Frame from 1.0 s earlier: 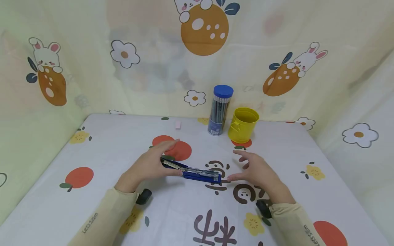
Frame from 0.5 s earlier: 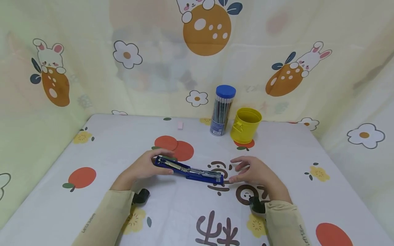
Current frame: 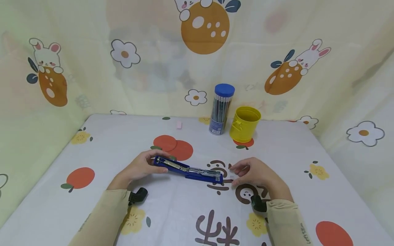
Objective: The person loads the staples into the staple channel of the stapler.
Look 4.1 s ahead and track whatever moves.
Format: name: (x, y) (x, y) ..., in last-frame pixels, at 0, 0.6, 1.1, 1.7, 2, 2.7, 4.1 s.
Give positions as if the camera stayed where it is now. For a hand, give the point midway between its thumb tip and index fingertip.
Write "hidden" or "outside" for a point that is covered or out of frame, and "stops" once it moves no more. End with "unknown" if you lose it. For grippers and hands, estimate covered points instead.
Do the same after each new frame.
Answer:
strip of staples: (233, 177) (232, 177) (232, 177) (230, 176) (227, 171) (212, 170) (209, 173)
right hand: (235, 175) (235, 177) (236, 176) (234, 174) (232, 171) (219, 169) (217, 174)

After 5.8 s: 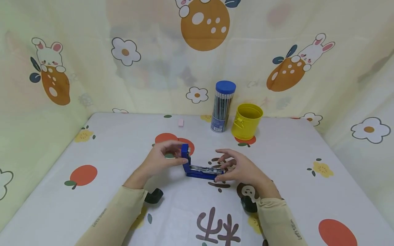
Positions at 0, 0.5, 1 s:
blue stapler: (198, 169) (207, 168) (208, 170)
left hand: (194, 152) (218, 161) (219, 161)

